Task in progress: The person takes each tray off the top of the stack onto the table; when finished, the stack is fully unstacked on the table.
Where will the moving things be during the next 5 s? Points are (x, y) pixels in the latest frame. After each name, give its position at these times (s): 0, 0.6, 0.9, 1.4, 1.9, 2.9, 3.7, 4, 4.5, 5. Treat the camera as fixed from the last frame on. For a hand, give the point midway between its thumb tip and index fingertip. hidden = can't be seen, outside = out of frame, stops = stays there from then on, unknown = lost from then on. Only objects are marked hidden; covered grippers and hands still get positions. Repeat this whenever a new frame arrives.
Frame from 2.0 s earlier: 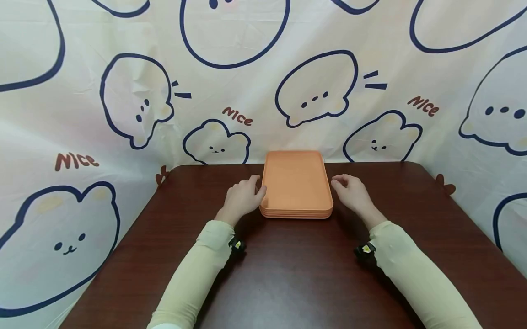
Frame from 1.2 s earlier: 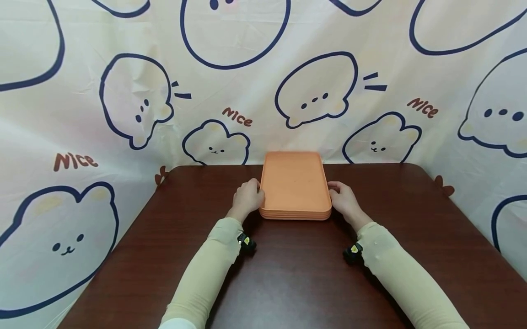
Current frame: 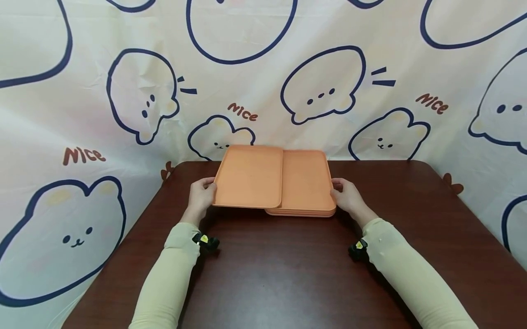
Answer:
orange tray: (250, 175) (231, 172) (224, 174) (210, 182) stops
left hand: (210, 181) (193, 181) (185, 182) (173, 186) (169, 190) (182, 182) (254, 185) (263, 187) (263, 190) (258, 189)

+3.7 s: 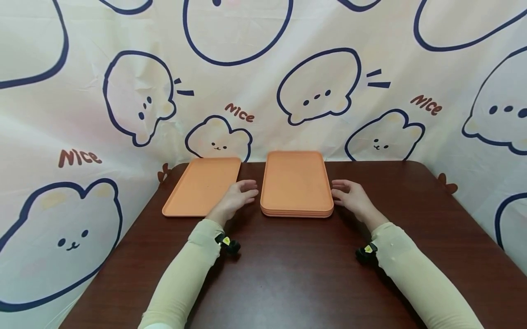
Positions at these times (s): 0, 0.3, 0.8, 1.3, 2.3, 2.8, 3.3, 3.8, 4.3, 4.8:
orange tray: (296, 181) (296, 181) (297, 181) (292, 181) (265, 181) (265, 180) (265, 181) (268, 180) (292, 180) (325, 180)
left hand: (251, 186) (260, 188) (260, 191) (255, 190) (227, 192) stops
right hand: (326, 185) (324, 187) (323, 191) (319, 190) (291, 190) (290, 190) (290, 191) (295, 186) (319, 184) (354, 186)

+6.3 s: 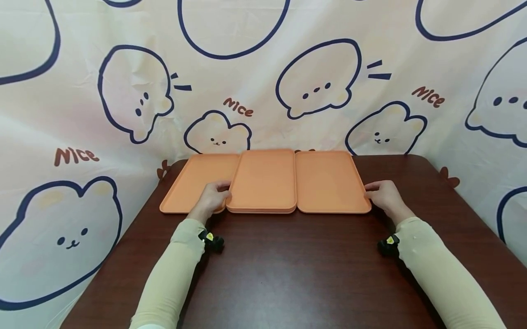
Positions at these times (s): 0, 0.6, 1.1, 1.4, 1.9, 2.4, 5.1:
right hand: (360, 192) (351, 183) (307, 184) (290, 187) (292, 185) (300, 179) unknown

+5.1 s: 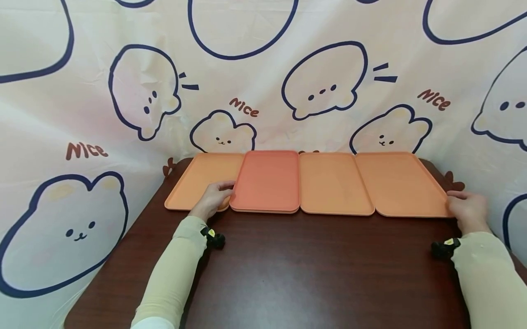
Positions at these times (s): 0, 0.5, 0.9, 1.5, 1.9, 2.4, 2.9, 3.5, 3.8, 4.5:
coral pink tray: (268, 181) (268, 181) (268, 181) (268, 181) (268, 181) (267, 181) (270, 179) (289, 184) (295, 190) (304, 210)

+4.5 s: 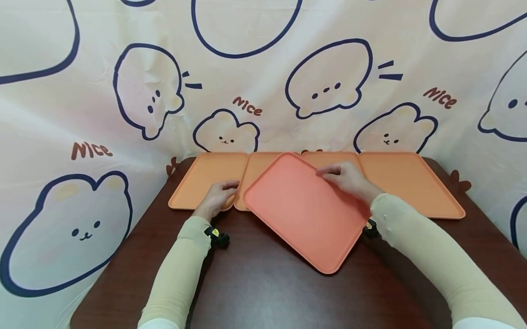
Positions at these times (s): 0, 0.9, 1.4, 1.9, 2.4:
coral pink tray: (308, 209) (317, 244) (315, 257) stops
right hand: (314, 174) (304, 198) (298, 213) stops

